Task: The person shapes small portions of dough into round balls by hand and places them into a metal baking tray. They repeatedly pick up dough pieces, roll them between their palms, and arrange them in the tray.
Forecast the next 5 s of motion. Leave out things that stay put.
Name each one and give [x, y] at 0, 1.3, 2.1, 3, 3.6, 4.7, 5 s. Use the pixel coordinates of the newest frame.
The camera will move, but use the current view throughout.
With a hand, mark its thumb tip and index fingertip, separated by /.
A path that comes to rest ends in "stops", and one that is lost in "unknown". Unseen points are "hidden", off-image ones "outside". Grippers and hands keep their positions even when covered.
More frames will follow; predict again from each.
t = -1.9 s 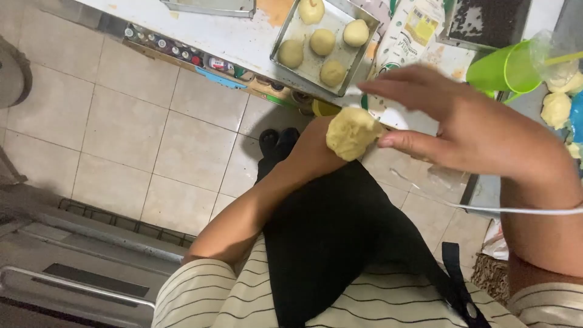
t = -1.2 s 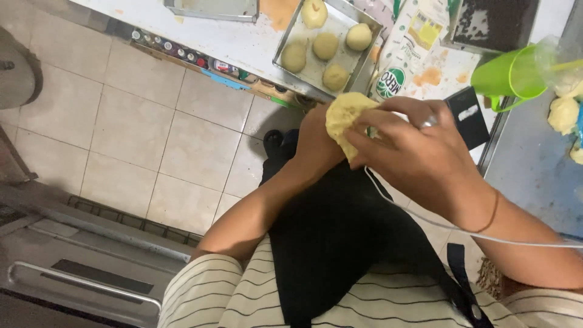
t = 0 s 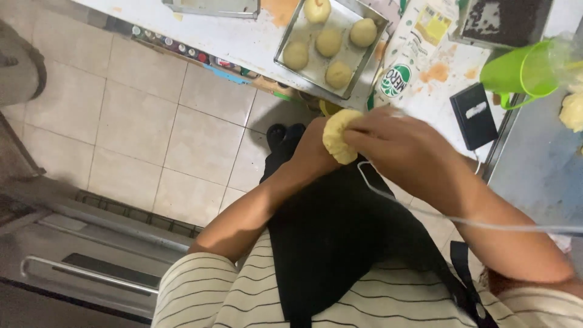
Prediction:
pale yellow dough piece: [342, 136] [314, 157] [330, 146] [327, 134] stops
white piping bag with green logo: [394, 82] [380, 101] [375, 77] [362, 108] [355, 110] [357, 105] [357, 111]
left hand: [358, 142]/[361, 128] [330, 153]/[330, 145] [339, 146]/[340, 137] [337, 132]/[333, 122] [340, 131]/[334, 121] [342, 132]/[328, 118] [341, 134]/[328, 119]
right hand: [369, 141]/[348, 133] [391, 94]/[378, 91] [385, 83]/[374, 72] [369, 115]/[360, 93] [359, 114]/[360, 97] [373, 110]/[364, 92] [369, 113]/[363, 100]

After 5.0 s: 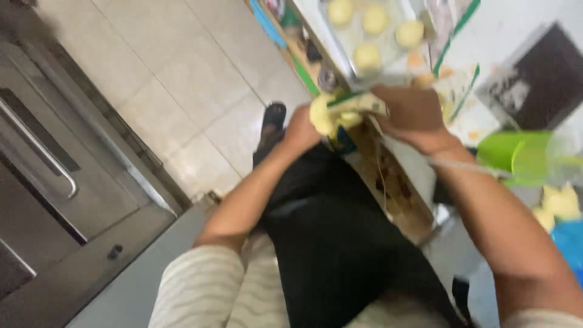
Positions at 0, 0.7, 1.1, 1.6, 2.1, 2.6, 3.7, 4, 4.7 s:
pale yellow dough piece: [322, 114] [318, 112] [314, 110] [320, 107] [310, 98] [314, 55] [348, 42] [355, 48] [335, 66]
white piping bag with green logo: [362, 104] [363, 103] [364, 98] [367, 95] [387, 83] [363, 103] [370, 57] stops
left hand: [334, 124]/[331, 103] [334, 118]/[328, 102] [330, 114]/[324, 98] [334, 112]/[328, 97] [323, 102]/[320, 91] [324, 68]/[321, 67] [354, 74]/[349, 79] [353, 83]/[344, 80] [337, 88]/[346, 96]
right hand: [370, 113]/[372, 99] [372, 113]/[371, 97] [366, 105]/[370, 93] [371, 102]/[370, 87] [387, 88]/[393, 77] [370, 118]/[379, 96] [353, 42]/outside [369, 41]/outside [325, 98]/outside

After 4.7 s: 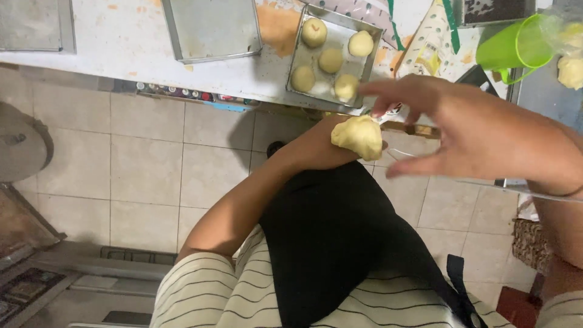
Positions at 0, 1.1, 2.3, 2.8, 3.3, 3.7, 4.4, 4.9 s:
pale yellow dough piece: [358, 136] [358, 134] [341, 139] [343, 132] [339, 128] [350, 139] [331, 124] [330, 123]
left hand: [374, 150]/[383, 148] [342, 130]/[360, 108] [325, 133]/[359, 128] [320, 124]/[359, 104] [326, 126]/[360, 119] [347, 145]/[363, 126] [321, 115]/[345, 111] [307, 113]/[338, 93]
right hand: [393, 178]/[360, 92] [357, 164]/[334, 98] [362, 168]/[320, 124] [369, 121]/[363, 129] [374, 166]/[332, 104] [367, 150]/[349, 128] [334, 129]/[327, 119] [338, 123]/[335, 124]

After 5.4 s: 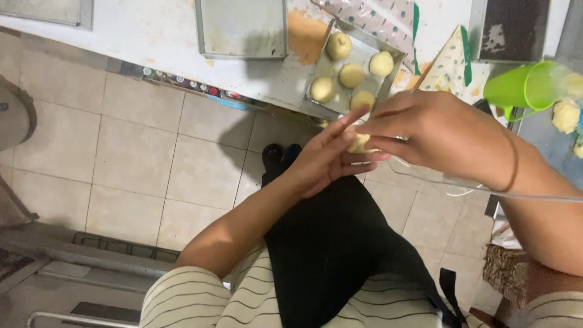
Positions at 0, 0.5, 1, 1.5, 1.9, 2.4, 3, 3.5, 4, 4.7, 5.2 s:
pale yellow dough piece: [360, 140] [352, 125] [346, 124] [350, 128] [352, 127] [351, 126] [348, 128] stops
left hand: [351, 132]/[366, 108] [337, 100]/[369, 99] [335, 100]/[365, 96] [331, 103]/[364, 111] [335, 105]/[364, 107] [330, 100]/[369, 93] [329, 102]/[365, 93] [327, 109]/[360, 111] [325, 103]/[361, 100] [330, 104]/[365, 99] [331, 99]/[366, 94]
right hand: [371, 146]/[362, 137] [370, 152]/[345, 110] [361, 142]/[352, 130] [353, 127]/[358, 130] [352, 134]/[340, 119] [367, 116]/[378, 133] [353, 125]/[353, 127] [346, 151]/[338, 125] [373, 132]/[339, 125] [353, 161]/[332, 121] [360, 166]/[330, 110]

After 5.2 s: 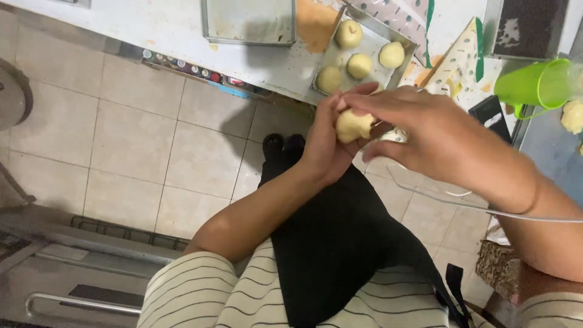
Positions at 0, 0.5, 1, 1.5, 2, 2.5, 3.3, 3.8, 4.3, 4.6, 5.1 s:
pale yellow dough piece: [353, 125] [352, 118] [350, 125] [349, 128] [349, 122] [349, 126] [339, 124] [346, 123] [347, 118] [350, 123] [336, 125]
left hand: [339, 91]/[375, 87] [334, 90]/[372, 81] [333, 95]/[373, 85] [337, 99]/[376, 91] [334, 97]/[370, 88] [344, 102]/[368, 108] [327, 97]/[367, 91] [329, 98]/[365, 84] [339, 93]/[367, 83] [339, 94]/[373, 84] [322, 98]/[355, 85]
right hand: [367, 161]/[339, 102] [374, 118]/[384, 141] [361, 137]/[358, 129] [362, 149]/[350, 129] [375, 134]/[367, 118] [367, 132]/[357, 143] [357, 126]/[340, 138] [345, 132]/[342, 123] [354, 129]/[347, 124] [346, 134]/[350, 120] [352, 136]/[346, 117]

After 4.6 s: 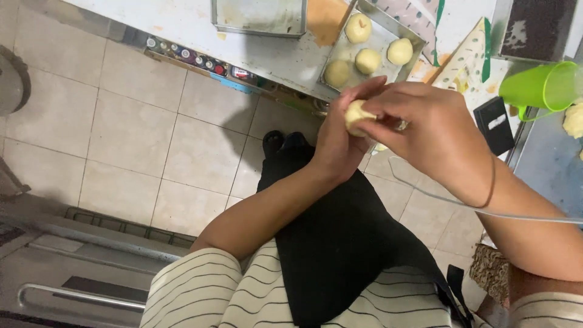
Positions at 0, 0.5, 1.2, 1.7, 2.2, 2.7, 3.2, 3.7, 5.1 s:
pale yellow dough piece: [360, 117] [346, 118] [350, 115] [347, 114] [349, 117] [356, 115] [355, 109] [359, 112] [346, 118]
left hand: [350, 88]/[385, 79] [332, 91]/[366, 79] [346, 95]/[363, 80] [332, 92]/[364, 78] [332, 91]/[367, 81] [336, 93]/[373, 89] [333, 90]/[362, 94] [347, 94]/[375, 87] [319, 92]/[361, 71]
right hand: [357, 127]/[362, 113] [363, 129]/[358, 109] [366, 118]/[378, 117] [358, 118]/[358, 118] [365, 125]/[362, 116] [355, 130]/[354, 92] [369, 106]/[360, 94] [367, 97]/[372, 115] [353, 123]/[354, 117]

